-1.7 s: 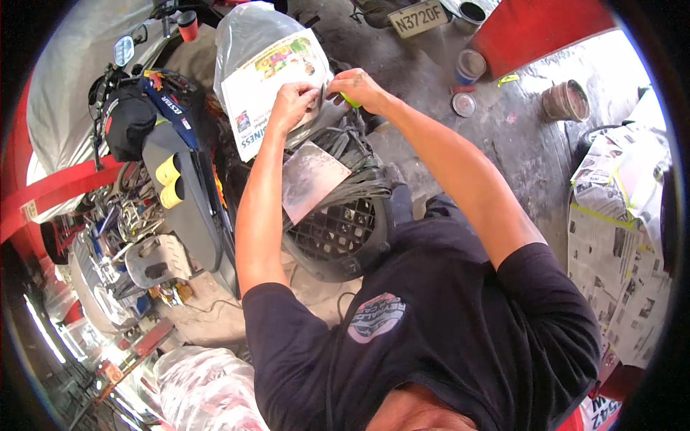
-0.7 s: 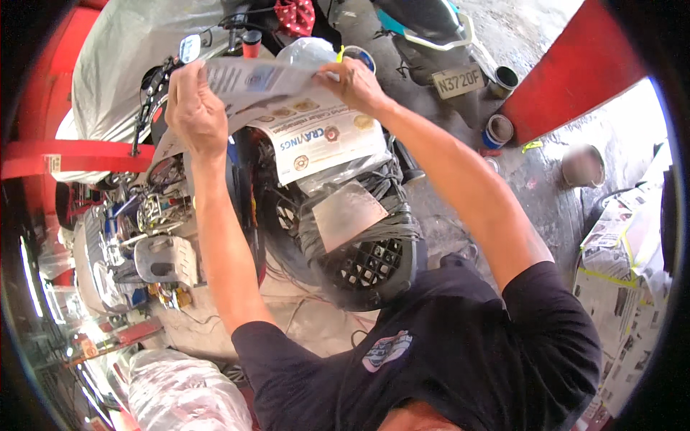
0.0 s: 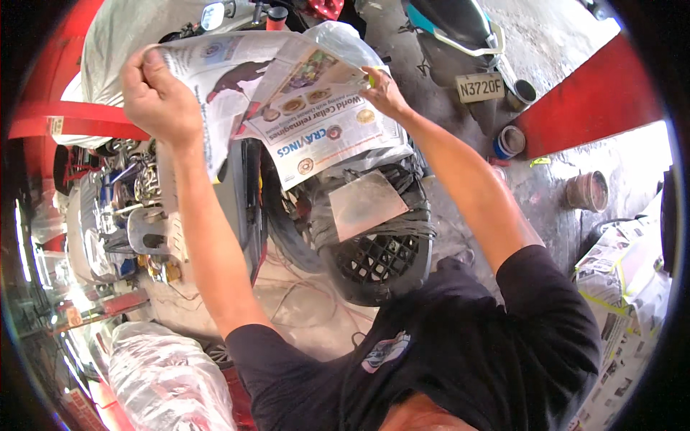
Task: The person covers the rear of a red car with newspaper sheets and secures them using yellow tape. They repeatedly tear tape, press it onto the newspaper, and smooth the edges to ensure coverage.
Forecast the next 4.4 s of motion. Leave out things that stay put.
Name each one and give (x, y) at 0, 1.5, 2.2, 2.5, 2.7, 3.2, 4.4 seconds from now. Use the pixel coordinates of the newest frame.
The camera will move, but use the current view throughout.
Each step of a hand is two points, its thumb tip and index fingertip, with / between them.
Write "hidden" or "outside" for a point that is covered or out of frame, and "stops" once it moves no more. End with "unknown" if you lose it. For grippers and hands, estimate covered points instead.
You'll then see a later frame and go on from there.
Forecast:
yellow masking tape roll: (372, 80) (604, 240) (601, 353) (576, 345) (557, 342) (551, 336) (541, 329)
newspaper sheet headed 'On the Road': (248, 86) (609, 159) (609, 279) (562, 342) (539, 362) (552, 314) (545, 311)
right hand: (358, 93)/(362, 73) (568, 223)/(597, 219) (589, 336)/(599, 339) (563, 342)/(572, 333) (543, 341)/(553, 328) (534, 337)/(543, 325) (531, 325)/(535, 319)

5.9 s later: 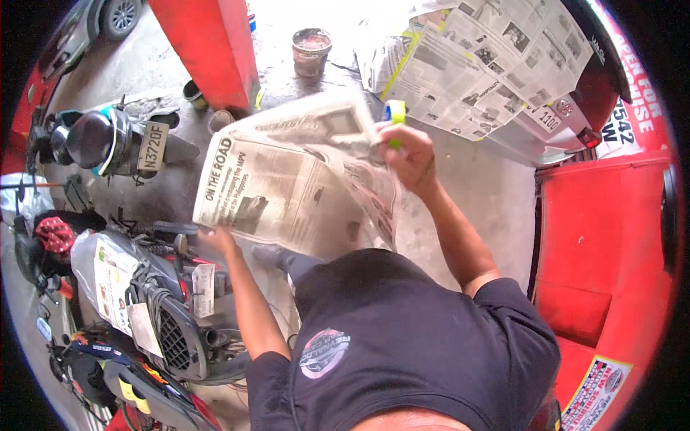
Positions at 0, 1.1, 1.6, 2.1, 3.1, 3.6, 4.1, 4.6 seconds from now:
yellow masking tape roll: (395, 119) (395, 125) (361, 160) (376, 150) (436, 148) (492, 245) (511, 294) hidden
newspaper sheet headed 'On the Road': (286, 189) (338, 211) (328, 229) (324, 227) (278, 197) (237, 181) (259, 189) (376, 170)
newspaper sheet headed 'Hospitality': hidden hidden hidden hidden (374, 195) (389, 239) (472, 313) (432, 282)
left hand: (218, 217)/(203, 216) (328, 162)/(330, 153) (324, 196)/(326, 180) (325, 193)/(330, 180) (247, 174)/(246, 170) (197, 156)/(196, 155) (208, 159)/(212, 158) (361, 171)/(360, 176)
right hand: (382, 146)/(379, 138) (360, 163)/(355, 142) (343, 194)/(335, 183) (349, 186)/(344, 178) (415, 163)/(412, 163) (457, 250)/(457, 251) (505, 283)/(505, 286) (480, 249)/(479, 248)

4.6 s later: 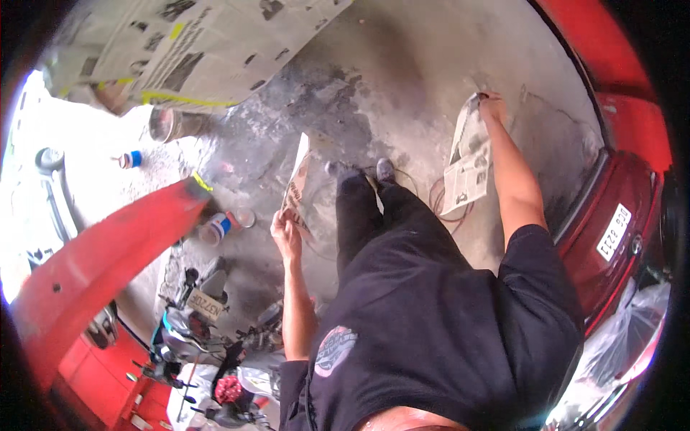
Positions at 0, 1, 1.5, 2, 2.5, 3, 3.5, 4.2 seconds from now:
yellow masking tape roll: hidden hidden (363, 222) (385, 194) (292, 105) (268, 111) (272, 130) (272, 138)
newspaper sheet headed 'On the Road': (296, 189) (333, 149) (327, 143) (328, 144) (285, 164) (287, 152) (279, 145) (276, 148)
newspaper sheet headed 'Hospitality': (468, 159) (420, 81) (422, 98) stops
left hand: (287, 212)/(292, 212) (322, 183)/(325, 189) (324, 180)/(326, 178) (307, 190)/(309, 183) (241, 181)/(245, 178) (253, 199)/(254, 199) (271, 142)/(264, 137) (268, 150)/(269, 150)
right hand: (482, 94)/(481, 92) (395, 84)/(396, 82) (372, 237)/(368, 239) (382, 212)/(382, 211) (298, 124)/(290, 123) (274, 123)/(257, 119) (277, 136)/(263, 130) (275, 133)/(266, 129)

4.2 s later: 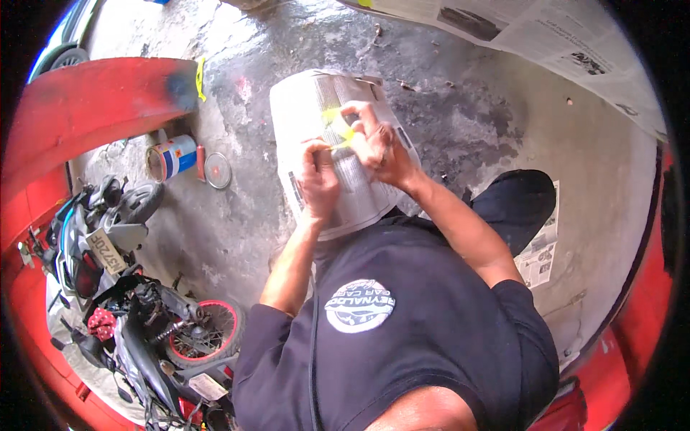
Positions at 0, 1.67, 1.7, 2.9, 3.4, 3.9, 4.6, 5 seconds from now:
yellow masking tape roll: (350, 131) (595, 74) (605, 74) hidden hidden hidden hidden hidden
newspaper sheet headed 'On the Road': (340, 156) (402, 84) (405, 73) (402, 18) (414, 9) (418, 8) (418, 12) (417, 7)
left hand: (323, 147)/(323, 147) (272, 74)/(280, 60) (272, 57)/(282, 43) outside outside outside outside outside
right hand: (362, 127)/(355, 103) (543, 97)/(540, 45) (556, 95)/(558, 42) unknown

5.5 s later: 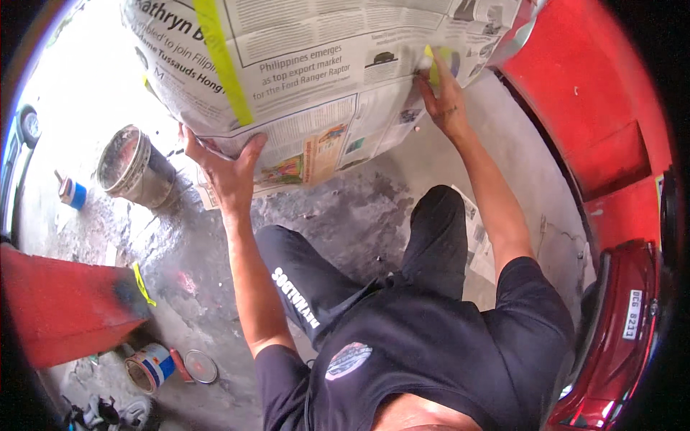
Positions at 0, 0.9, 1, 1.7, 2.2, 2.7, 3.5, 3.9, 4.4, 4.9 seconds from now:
yellow masking tape roll: (443, 67) (304, 101) (302, 100) (306, 85) (352, 82) (359, 156) (361, 161) (369, 166) (389, 185) (395, 189)
newspaper sheet headed 'On the Road': (318, 145) (301, 172) (301, 171) (306, 171) (309, 165) (290, 160) (267, 174) stops
left hand: (258, 135)/(189, 124) (275, 127)/(190, 123) (277, 125)/(192, 122) (257, 122)/(197, 118) (250, 121)/(194, 120) (302, 184)/(272, 155) (371, 195)/(364, 181) (381, 193)/(381, 181) (373, 191)/(374, 185) (386, 193)/(385, 188)
right hand: (419, 82)/(430, 49) (252, 136)/(259, 129) (252, 132)/(259, 124) (252, 126)/(275, 118) (290, 116)/(310, 106) (378, 179)/(350, 145) (388, 178)/(395, 162) (395, 174)/(400, 165) (415, 179)/(406, 170) (397, 194)/(392, 188)

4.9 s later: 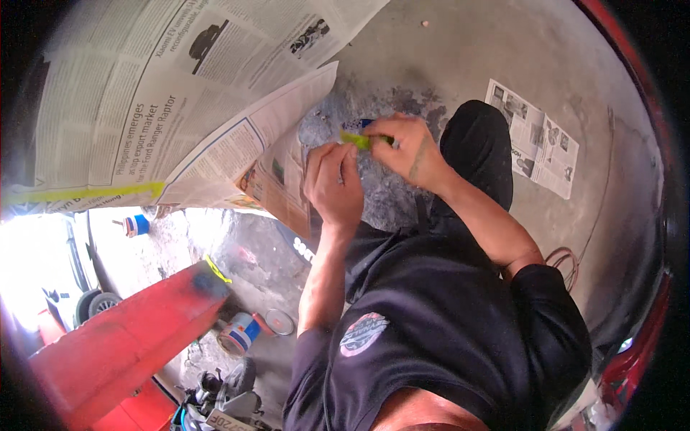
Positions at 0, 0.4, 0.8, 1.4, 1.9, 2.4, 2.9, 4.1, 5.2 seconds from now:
yellow masking tape roll: (373, 134) (378, 162) (335, 103) (361, 52) (344, 17) (351, 73) (351, 65) (389, 100) (292, 181)
newspaper sheet headed 'On the Road': (253, 156) (253, 156) (245, 147) (263, 123) (242, 113) (227, 100) (219, 102) (253, 130) (253, 130)
left hand: (353, 150)/(348, 145) (346, 140)/(343, 135) (323, 137)/(305, 108) (340, 148)/(346, 118) (298, 85)/(315, 60) (315, 63)/(335, 43) (326, 55)/(346, 32) (384, 111)/(379, 96) (317, 194)/(305, 183)
right hand: (376, 139)/(370, 133) (365, 137)/(360, 134) (332, 82)/(346, 57) (368, 21)/outside outside (358, 38)/(349, 39) (345, 30)/(340, 34) (393, 73)/(385, 60) (316, 164)/(309, 158)

